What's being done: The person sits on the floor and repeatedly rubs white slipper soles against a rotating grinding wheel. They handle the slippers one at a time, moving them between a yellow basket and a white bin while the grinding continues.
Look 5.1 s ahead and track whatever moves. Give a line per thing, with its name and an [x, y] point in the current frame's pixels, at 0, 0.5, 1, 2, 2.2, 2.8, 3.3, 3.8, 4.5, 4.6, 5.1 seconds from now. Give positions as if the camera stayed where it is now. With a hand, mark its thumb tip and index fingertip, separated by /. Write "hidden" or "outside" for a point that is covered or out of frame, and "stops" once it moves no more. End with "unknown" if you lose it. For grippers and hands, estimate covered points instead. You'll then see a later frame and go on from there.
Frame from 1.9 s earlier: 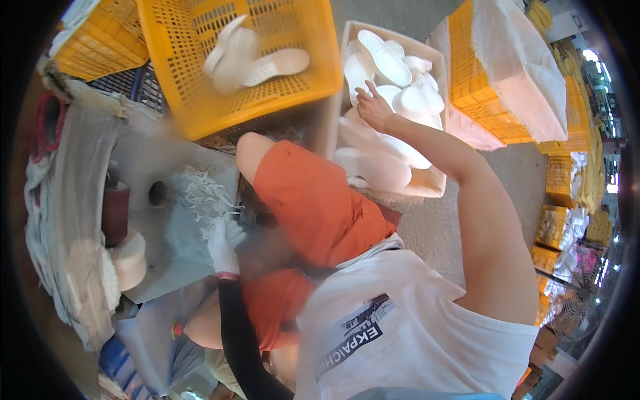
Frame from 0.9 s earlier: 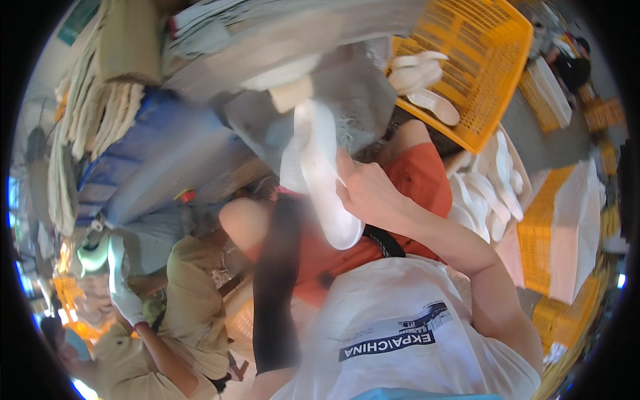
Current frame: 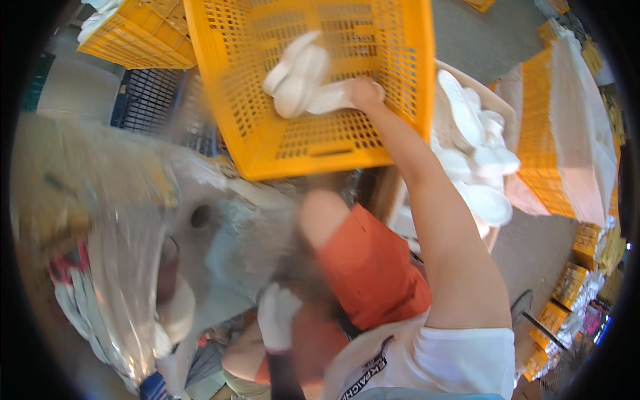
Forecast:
white perforated slipper sole: [340, 96] [366, 91] [241, 250] [209, 241] [245, 262] [233, 276] [216, 266] [224, 283] [255, 288] [249, 291] [246, 293]
left hand: [269, 299]/[276, 287] [280, 260]/[277, 243] [231, 254]/[232, 235] [207, 260]/[210, 257] [220, 263]/[223, 252] [206, 266]/[207, 248] [199, 271]/[200, 254] [184, 280]/[183, 263] [190, 280]/[191, 259] [187, 286]/[188, 266] [185, 301]/[186, 277]
right hand: [356, 92]/[358, 86] [367, 75]/[364, 66] [269, 293]/[247, 253] [210, 251]/[202, 229] [229, 283]/[207, 257] [227, 340]/[222, 323] [224, 299]/[217, 282] [225, 320]/[214, 305] [224, 316]/[208, 296] [230, 319]/[216, 293] [263, 323]/[250, 292]

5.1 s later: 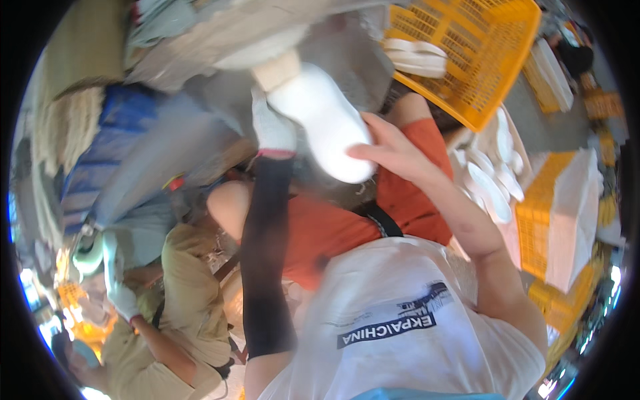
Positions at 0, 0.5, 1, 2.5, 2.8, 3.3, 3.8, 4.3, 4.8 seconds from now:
white perforated slipper sole: [322, 122] [314, 127] [323, 139] [309, 141] [315, 139] [447, 123] [360, 99] [313, 132] [353, 92]
left hand: [257, 87]/[271, 75] [284, 100]/[291, 87] [331, 133]/[312, 129] [267, 109]/[282, 95] [282, 106]/[302, 95] [412, 105]/[429, 96] [307, 75]/[325, 65] [271, 101]/[296, 88] [308, 60]/[333, 47]
right hand: [348, 137]/[344, 112] [311, 117]/[314, 116] [327, 116]/[313, 120] [303, 127]/[300, 110] [316, 130]/[314, 110] [422, 144]/[463, 98] [357, 75]/[353, 78] [318, 125]/[317, 119] [350, 75]/[348, 83]

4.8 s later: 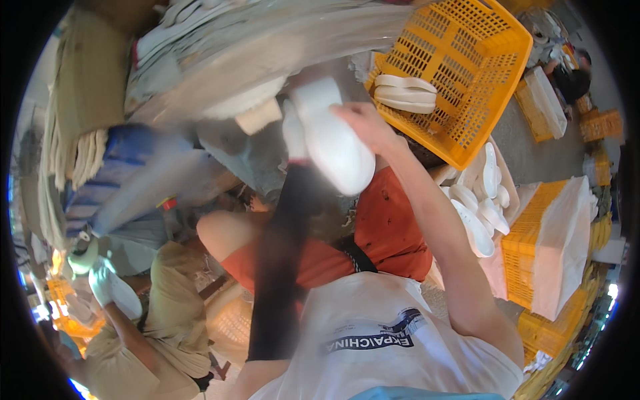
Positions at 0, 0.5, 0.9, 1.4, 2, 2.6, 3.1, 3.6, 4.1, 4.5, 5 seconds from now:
white perforated slipper sole: [333, 135] [305, 171] [293, 175] [307, 185] [463, 190] [483, 180] stops
white perforated slipper sole: [406, 83] [406, 83] [406, 83] [406, 83] [406, 83] [409, 87] [447, 75] [322, 131] [294, 143] [307, 108] [305, 135]
left hand: [292, 103]/[317, 91] [254, 134]/[277, 122] [266, 142]/[274, 135] [253, 147]/[273, 136] [303, 166]/[321, 165] [291, 182]/[302, 189] [351, 149]/[345, 144] [309, 129]/[331, 130] [287, 130]/[279, 123] [285, 103]/[291, 101] [299, 124]/[305, 122]
right hand: [331, 119]/[331, 125] [303, 156]/[305, 157] [305, 158]/[294, 165] [313, 163]/[305, 171] [468, 193]/[466, 180] [413, 87]/[416, 80] [473, 91]/[474, 84] [353, 164]/[363, 122] [303, 100]/[313, 90] [336, 124]/[336, 105] [303, 130]/[312, 119]

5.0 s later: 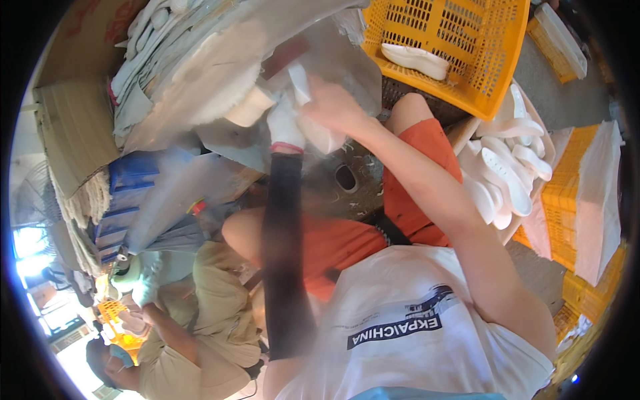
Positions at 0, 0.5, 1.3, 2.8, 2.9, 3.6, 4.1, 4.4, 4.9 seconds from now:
white perforated slipper sole: [313, 112] [312, 138] [317, 122] [320, 153] [318, 157] [415, 115] hidden hidden hidden
white perforated slipper sole: [414, 63] [414, 63] [414, 63] [414, 63] [414, 63] [414, 63] [414, 58] [421, 59] [441, 59]
white perforated slipper sole: [416, 54] [416, 54] [416, 54] [416, 54] [416, 54] [416, 54] [418, 51] [423, 50] [486, 36]
left hand: [303, 103]/[309, 99] [268, 113]/[279, 105] [275, 103]/[285, 85] [241, 126]/[261, 103] [239, 132]/[258, 109] [399, 119]/[406, 100] [354, 127]/[361, 125] [340, 126]/[347, 122] [458, 56]/[457, 58]
right hand: [305, 108]/[313, 95] [311, 166]/[312, 142] [303, 146]/[292, 115] [346, 182]/[339, 146] [348, 187]/[338, 151] [435, 173]/[453, 130] [440, 74]/[440, 66] [437, 60]/[438, 61] [516, 61]/[512, 67]

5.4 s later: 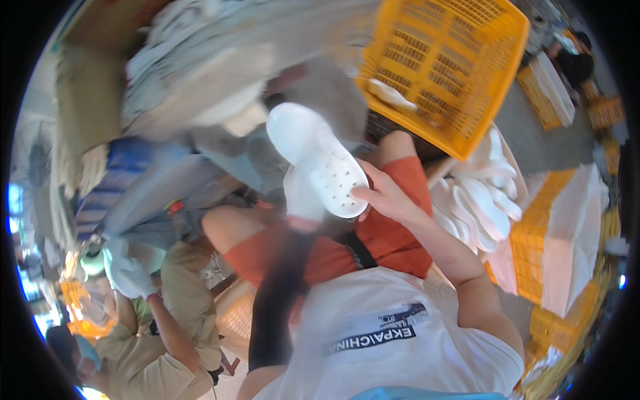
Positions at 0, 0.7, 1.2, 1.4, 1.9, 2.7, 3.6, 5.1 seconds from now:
white perforated slipper sole: [317, 160] [310, 103] [310, 121] [300, 107] [296, 138] [312, 132] [284, 125] [299, 167]
left hand: [316, 156]/[329, 140] [305, 105]/[308, 95] [288, 110]/[290, 103] [274, 105]/[280, 102] [285, 122]/[290, 118] [270, 120]/[282, 108] [261, 121]/[277, 109] [239, 131]/[263, 118]
right hand: [352, 177]/[345, 155] [324, 122]/[341, 92] [321, 123]/[327, 99] [319, 123]/[321, 104] [293, 134]/[302, 111] [284, 165]/[293, 149] [277, 145]/[282, 128] [297, 191]/[299, 159]

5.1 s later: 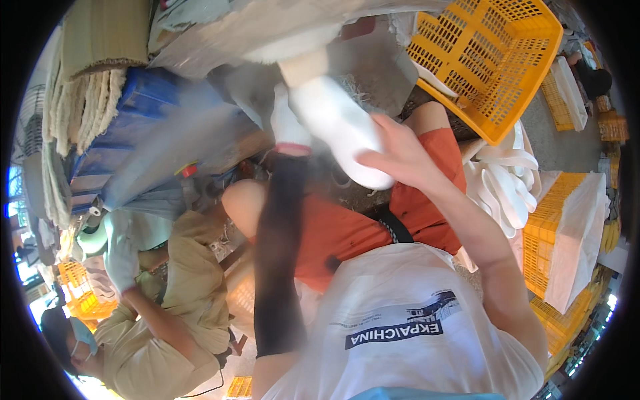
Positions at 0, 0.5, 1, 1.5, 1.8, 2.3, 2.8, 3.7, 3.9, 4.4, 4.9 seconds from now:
white perforated slipper sole: [340, 131] [349, 130] [338, 118] [375, 123] [387, 93] [367, 139] [360, 126] hidden hidden hidden hidden
white perforated slipper sole: [434, 81] [434, 81] [434, 81] [434, 81] [434, 81] [434, 81] [434, 81] [434, 72] [449, 66] [409, 101] [330, 66]
left hand: [279, 85]/[306, 74] [308, 84]/[332, 74] [311, 75]/[331, 67] [343, 82]/[359, 73] [361, 64]/[378, 59] [312, 96]/[325, 88] [302, 94]/[319, 83] [372, 109]/[369, 113] [396, 103]/[385, 98] [398, 90]/[413, 86] [310, 72]/[304, 73]
right hand: [355, 154]/[354, 120] [364, 169]/[372, 127] [357, 144]/[355, 107] [393, 176]/[394, 146] [393, 140]/[394, 116] [397, 199]/[401, 161] [400, 143]/[388, 129] [446, 87]/[447, 86] [455, 82]/[454, 81] [435, 136]/[440, 98] [346, 66]/[356, 56]

